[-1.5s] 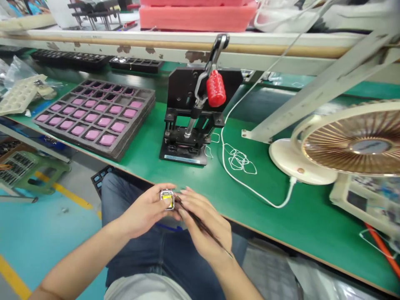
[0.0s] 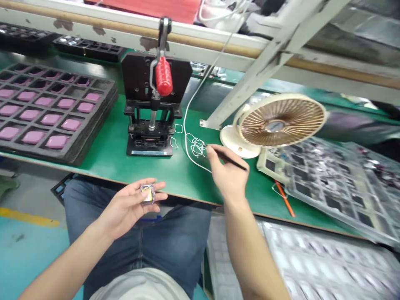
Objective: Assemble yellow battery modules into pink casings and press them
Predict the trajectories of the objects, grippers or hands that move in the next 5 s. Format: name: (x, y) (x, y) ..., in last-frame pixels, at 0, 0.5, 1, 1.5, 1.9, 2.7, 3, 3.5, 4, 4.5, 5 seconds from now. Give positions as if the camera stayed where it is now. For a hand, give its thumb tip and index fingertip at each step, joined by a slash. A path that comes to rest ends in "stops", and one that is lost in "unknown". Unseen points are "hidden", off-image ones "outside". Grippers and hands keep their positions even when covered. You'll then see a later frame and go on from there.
black tweezers: (228, 159) (316, 179) (358, 162) (216, 215) (178, 206) (177, 215) (211, 250) (341, 255) (389, 294) (212, 234) (197, 255)
pink casing with yellow battery: (148, 194) (144, 202) (166, 215) (162, 192) (145, 191) (158, 202) (174, 220) (194, 241) (189, 233) (178, 236) (163, 221)
pink back cover: hidden hidden hidden hidden hidden hidden hidden (328, 255) (364, 273) (183, 224) (170, 222)
small button part: hidden hidden hidden (181, 206) (151, 200) (167, 205) hidden hidden hidden hidden hidden
left hand: (151, 190)/(156, 181) (145, 195)/(146, 183) (165, 208)/(165, 199) (156, 185)/(159, 183) (145, 195)/(139, 183) (157, 211)/(153, 197) (172, 213)/(169, 202) (195, 238)/(191, 227) (187, 228)/(189, 218) (176, 235)/(183, 223) (161, 231)/(163, 208)
right hand: (208, 151)/(208, 150) (304, 164)/(291, 161) (329, 167)/(336, 169) (188, 210)/(185, 208) (156, 203)/(154, 206) (160, 207)/(165, 211) (200, 236)/(200, 249) (328, 252)/(335, 256) (352, 261)/(352, 271) (190, 225)/(182, 225) (175, 234)/(174, 226)

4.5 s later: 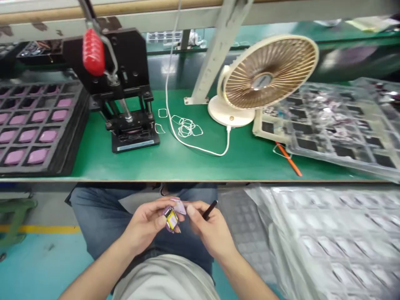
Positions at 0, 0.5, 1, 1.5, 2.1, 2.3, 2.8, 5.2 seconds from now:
black tweezers: (209, 210) (192, 233) (183, 242) (165, 239) (173, 207) (161, 199) (102, 94) hidden
red-handled press lever: (94, 52) (94, 52) (94, 52) (94, 52) (94, 52) (94, 52) (98, 65) outside
pink casing with yellow battery: (171, 219) (156, 209) (153, 210) (150, 203) (150, 208) (141, 206) (134, 146) hidden
pink back cover: (179, 207) (164, 207) (154, 209) (150, 202) (150, 206) (141, 204) (134, 145) hidden
left hand: (168, 219)/(176, 206) (154, 218)/(154, 196) (154, 223)/(153, 197) (149, 207)/(149, 191) (151, 212)/(151, 197) (133, 205)/(140, 194) (135, 145)/(136, 141) (130, 141)/(135, 127)
right hand: (185, 207)/(180, 208) (171, 218)/(167, 210) (164, 220)/(156, 213) (160, 214)/(152, 205) (152, 204)/(160, 214) (144, 190)/(153, 209) (53, 49)/(55, 36) unknown

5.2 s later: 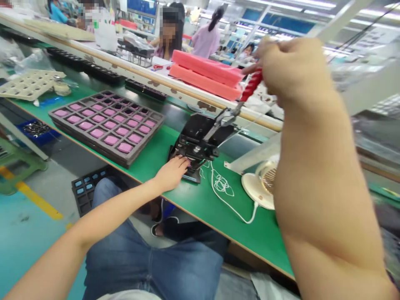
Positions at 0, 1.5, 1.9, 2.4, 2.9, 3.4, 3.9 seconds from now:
black tweezers: hidden (231, 217) (209, 228) (212, 237) (212, 243) (228, 230) (204, 217)
red-handled press lever: (252, 85) (230, 135) stops
pink casing with yellow battery: hidden (130, 117) (178, 204) (183, 210) (183, 209) (187, 205) (193, 208)
left hand: (184, 170)/(192, 163) (137, 118)/(137, 116) (187, 204)/(185, 198) (194, 210)/(192, 202) (191, 209)/(189, 200) (189, 201)/(189, 197) (201, 208)/(196, 202)
right hand: (270, 27)/(252, 62) (219, 214)/(216, 208) (186, 214)/(191, 208) (188, 221)/(193, 214) (187, 221)/(190, 216) (213, 216)/(217, 213) (206, 211)/(197, 206)

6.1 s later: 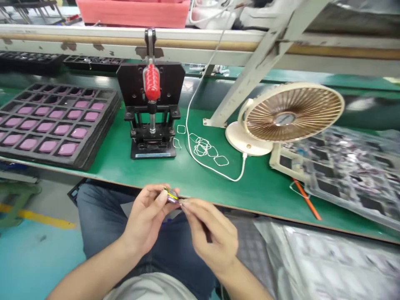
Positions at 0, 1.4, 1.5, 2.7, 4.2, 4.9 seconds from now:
black tweezers: (206, 232) hidden hidden hidden (173, 254) (184, 219)
pink casing with yellow battery: (171, 196) (190, 234) (195, 234) (189, 240) (162, 217) (162, 219)
pink back cover: hidden hidden hidden (193, 225) (162, 215) (163, 217)
left hand: (166, 193)/(164, 190) (189, 227)/(186, 215) (193, 232)/(190, 219) (187, 243)/(195, 228) (161, 222)/(163, 204) (160, 228)/(163, 207)
right hand: (191, 209)/(183, 203) (245, 253)/(230, 251) (303, 264)/(275, 263) (199, 226)/(195, 229) (166, 229)/(162, 218) (165, 215)/(168, 233)

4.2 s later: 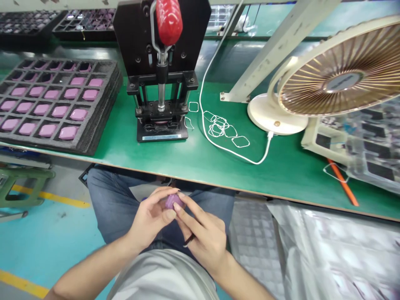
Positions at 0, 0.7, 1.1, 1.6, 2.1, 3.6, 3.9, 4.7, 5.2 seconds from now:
black tweezers: (189, 240) (199, 205) (249, 163) hidden hidden hidden hidden hidden hidden
red-handled press lever: (169, 21) (169, 21) (169, 21) outside hidden hidden hidden (160, 20) (160, 20)
pink casing with yellow battery: (174, 203) (175, 205) (157, 166) (161, 148) (131, 146) hidden hidden hidden hidden
pink back cover: (174, 201) (175, 203) (157, 165) (161, 147) (130, 145) hidden hidden hidden hidden
left hand: (174, 208)/(175, 190) (173, 214)/(176, 193) (157, 166)/(165, 164) (166, 146)/(168, 147) (131, 148)/(134, 143) (163, 136)/(178, 119) (158, 131)/(166, 118) (49, 74)/(42, 69) (48, 65)/(48, 67)
right hand: (179, 215)/(175, 204) (179, 201)/(182, 219) (199, 138)/(197, 144) outside (160, 128)/(155, 122) (33, 69)/(50, 78) unknown

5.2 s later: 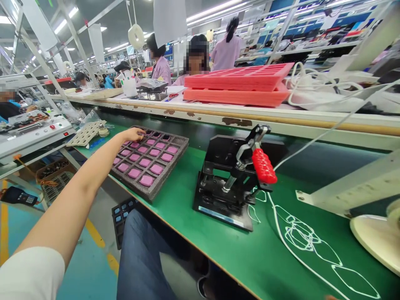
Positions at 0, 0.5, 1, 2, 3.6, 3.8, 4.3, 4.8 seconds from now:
pink casing with yellow battery: (141, 133) (160, 169) (221, 275) (219, 276) (222, 287) outside outside outside
left hand: (148, 132)/(146, 132) (164, 170)/(165, 162) (236, 279)/(228, 261) (231, 286)/(228, 266) (225, 281)/(216, 254) (238, 299)/(231, 278) outside/(245, 298) outside/(236, 294)

